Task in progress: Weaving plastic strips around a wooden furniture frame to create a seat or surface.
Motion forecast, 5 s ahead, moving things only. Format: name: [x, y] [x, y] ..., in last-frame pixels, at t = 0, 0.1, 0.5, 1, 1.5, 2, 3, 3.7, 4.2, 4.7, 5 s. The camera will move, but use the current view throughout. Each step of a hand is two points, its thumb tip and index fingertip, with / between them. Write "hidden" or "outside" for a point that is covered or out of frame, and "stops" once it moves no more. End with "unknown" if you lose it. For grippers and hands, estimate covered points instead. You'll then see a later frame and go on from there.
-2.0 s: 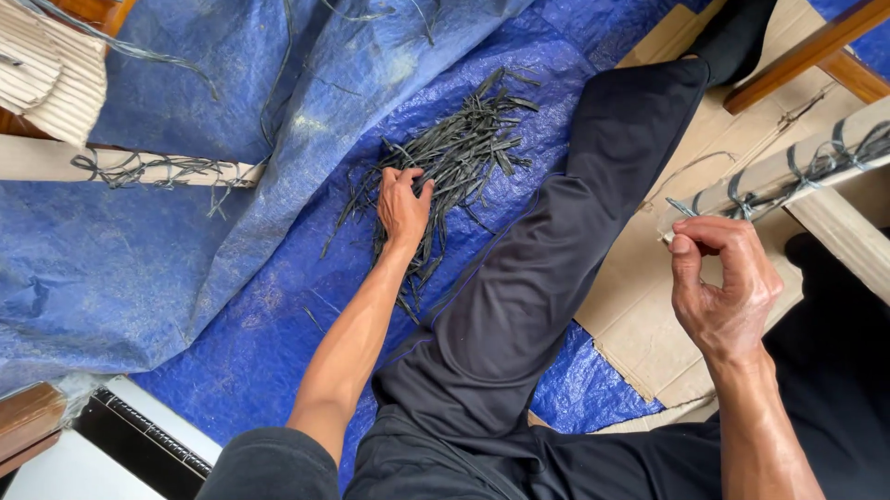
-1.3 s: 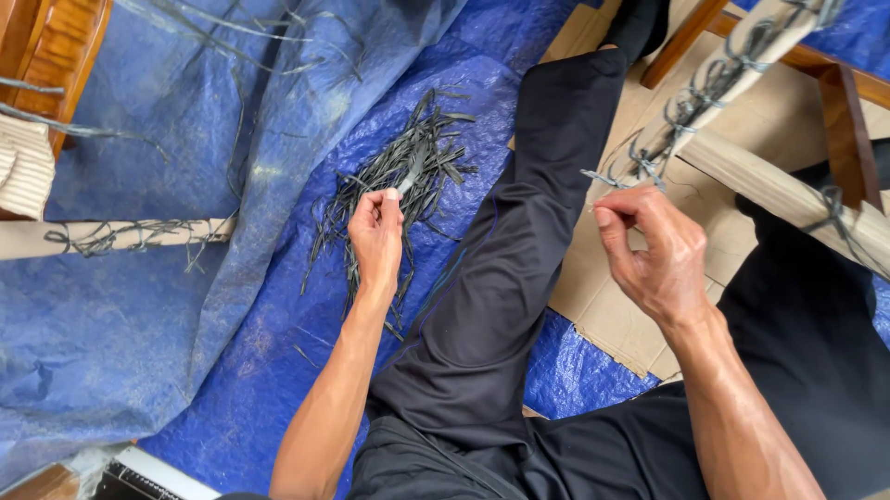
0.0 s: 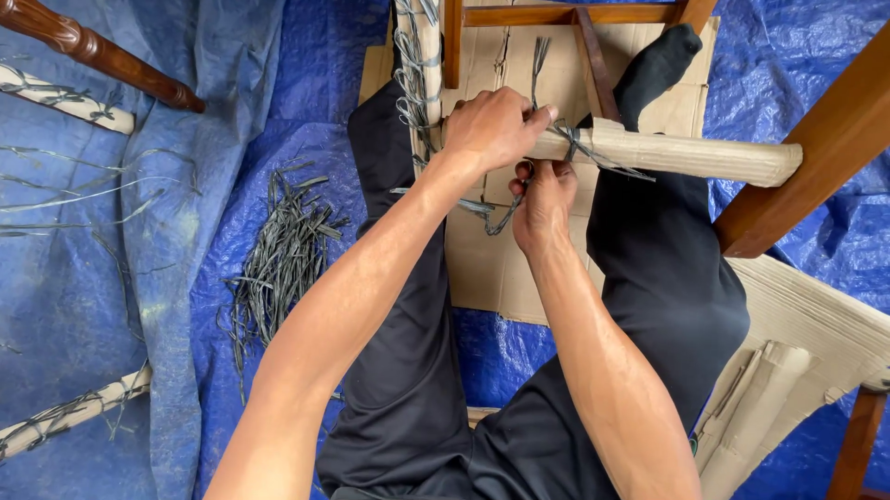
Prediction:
dark grey plastic strip: [533, 139] [536, 141] [537, 137] [540, 123] [534, 137] [535, 141] [527, 138] [520, 136] [524, 140] stops
left hand: [550, 115]/[521, 139] [553, 112]/[533, 129] [554, 114]/[541, 113] [543, 122]/[539, 116] [542, 100]/[520, 109] [539, 101]/[521, 111] [538, 78]/[528, 98] [513, 141]/[512, 142] [516, 151]/[517, 150] [508, 171]/[509, 165] [503, 180]/[508, 174]
right hand: [538, 150]/[533, 151] [540, 151]/[535, 149] [539, 174]/[521, 181] [559, 26]/[559, 58] [611, 137]/[584, 171] [525, 157]/[527, 157] [522, 170]/[506, 185] [502, 198]/[514, 205] [549, 137]/[536, 128] [530, 118]/[531, 108] [522, 115]/[523, 112]

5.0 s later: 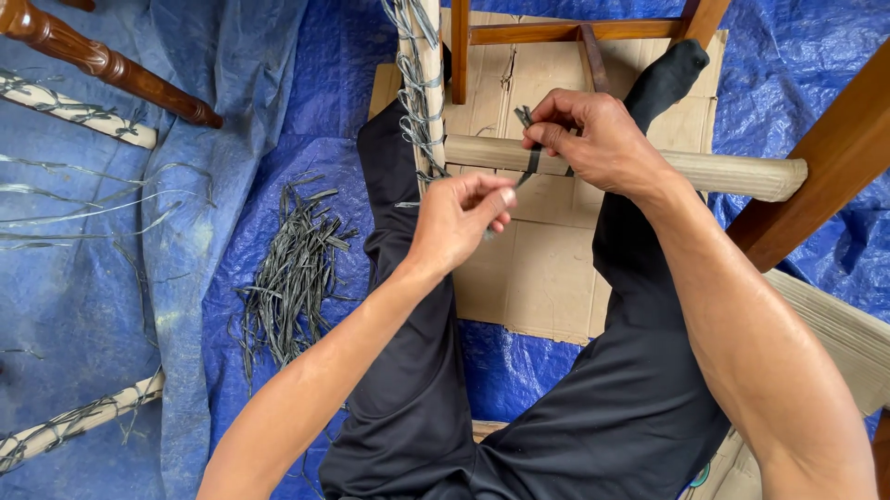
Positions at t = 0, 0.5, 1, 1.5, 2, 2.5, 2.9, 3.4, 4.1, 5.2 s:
left hand: [510, 193]/[516, 188] [532, 89]/[536, 87] [523, 157]/[513, 108] [518, 146]/[508, 113] [525, 127]/[530, 121] [515, 166]/[511, 158] [521, 169]/[512, 167] [519, 171]/[510, 171] [510, 166]/[500, 166] [518, 140]/[518, 123]
right hand: [530, 130]/[531, 128] [523, 140]/[526, 140] [531, 133]/[525, 142] [544, 147]/[543, 125] [564, 140]/[551, 129] [552, 110]/[563, 108] [552, 134]/[564, 131] [532, 127]/[541, 127] [538, 122]/[536, 124] [529, 128]/[527, 128]

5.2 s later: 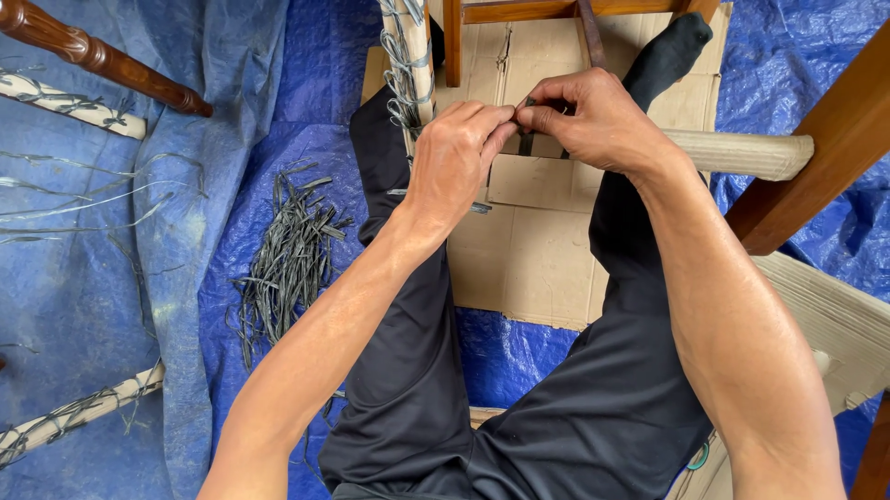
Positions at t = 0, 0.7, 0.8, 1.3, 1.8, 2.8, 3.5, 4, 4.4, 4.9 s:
dark grey plastic strip: [526, 135] [525, 136] [526, 137] [528, 140] [527, 140] [532, 137] [536, 139] [536, 137] [546, 137] [546, 137]
left hand: [512, 130]/[511, 112] [500, 135]/[497, 92] [522, 141]/[513, 96] [524, 131]/[505, 102] [524, 124]/[505, 96] [518, 116]/[511, 97] [530, 124]/[530, 119] [526, 124]/[514, 117] [515, 117]/[521, 106] [351, 309]/[346, 294]
right hand: [523, 116]/[522, 116] [528, 114]/[524, 119] [529, 113]/[524, 121] [533, 123]/[535, 125] [534, 126]/[536, 99] [539, 124]/[549, 112] [545, 125]/[555, 116] [544, 140]/[557, 129] [565, 100]/[578, 90] [480, 221]/[490, 227]

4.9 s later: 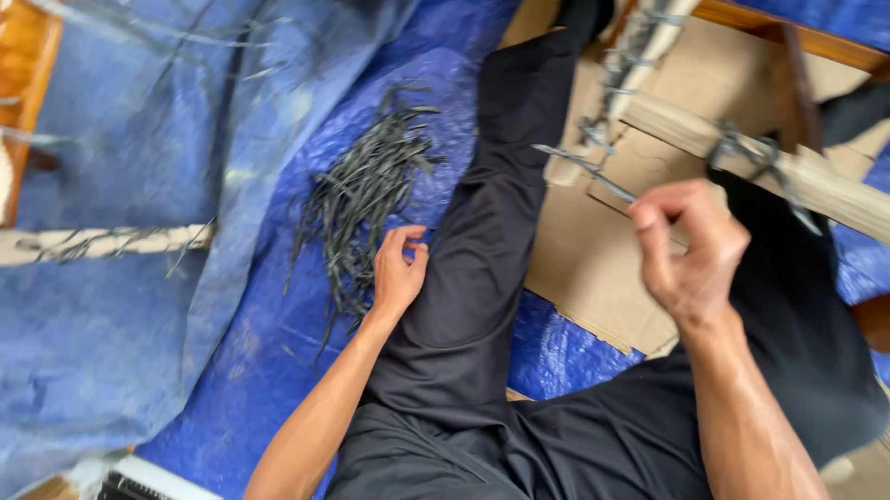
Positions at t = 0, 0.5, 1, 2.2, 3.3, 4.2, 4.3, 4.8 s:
dark grey plastic strip: hidden hidden [350, 193] [638, 181] [667, 163] [666, 147] [668, 146] [701, 127]
left hand: [421, 245]/[421, 229] [362, 223]/[356, 213] [352, 204]/[348, 207] [628, 180]/[641, 152] [651, 176]/[640, 183] [688, 125]/[687, 108] [667, 135]/[681, 126] [724, 94]/[696, 99]
right hand: [642, 202]/[645, 212] [468, 283]/[473, 281] [467, 273]/[473, 270] [793, 88]/[788, 76] [686, 148]/[692, 151] [679, 120]/[684, 114] [700, 101]/[694, 98] [648, 235]/[643, 247]

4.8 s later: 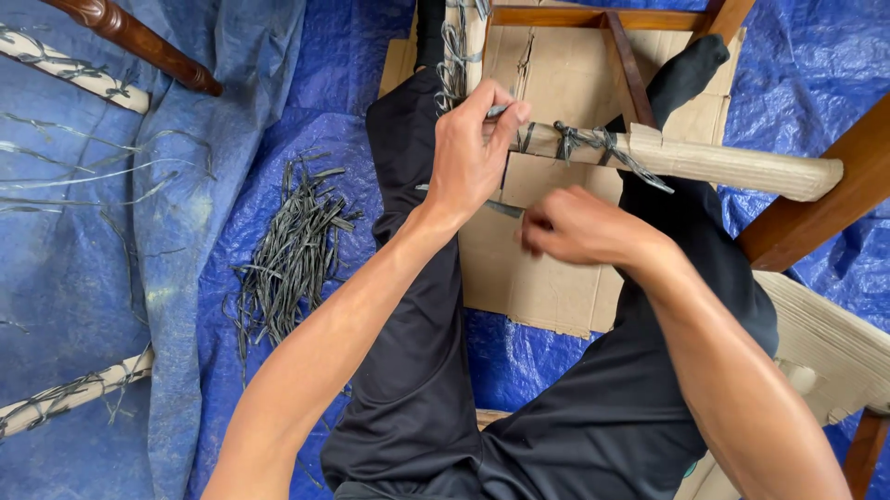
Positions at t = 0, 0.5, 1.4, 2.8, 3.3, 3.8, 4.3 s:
left hand: [529, 102]/[512, 110] [526, 118]/[514, 123] [502, 133]/[490, 132] [520, 141]/[518, 91] [513, 125]/[510, 98] [522, 123]/[513, 132] [510, 150]/[496, 152]
right hand: [528, 233]/[531, 243] [525, 129]/[524, 114] [525, 111]/[524, 109] [532, 114]/[530, 125] [535, 117]/[534, 102] [542, 116]/[537, 106] [538, 87]/[549, 86]

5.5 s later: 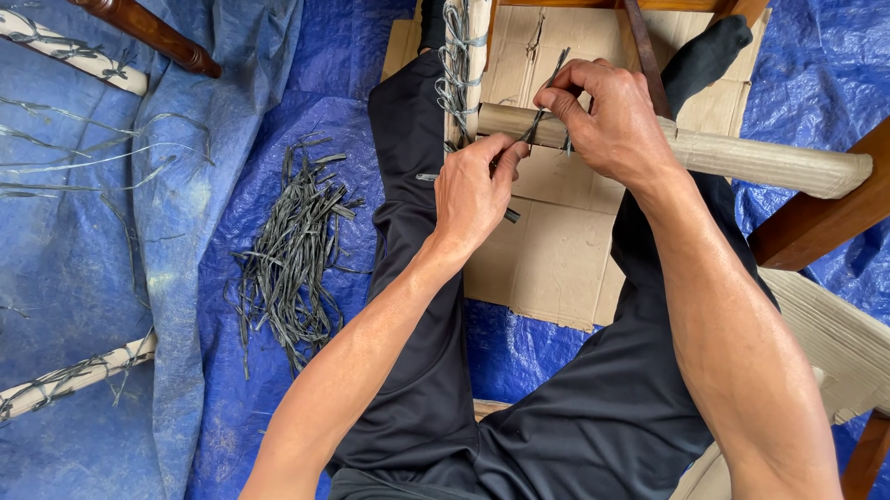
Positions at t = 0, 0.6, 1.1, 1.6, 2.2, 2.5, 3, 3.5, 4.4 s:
left hand: [525, 147]/[519, 159] [525, 118]/[519, 120] [539, 106]/[524, 95] [514, 111]/[520, 100] [540, 126]/[535, 94] [540, 127]/[536, 86] [547, 127]/[535, 92] [540, 120]/[522, 95] [534, 114]/[534, 111]
right hand: [542, 94]/[548, 95] [536, 108]/[540, 103] [535, 113]/[537, 106] [539, 117]/[541, 117] [550, 131]/[552, 121] [561, 126]/[560, 116] [558, 125]/[560, 114] [549, 122]/[551, 103] [549, 116]/[559, 103]

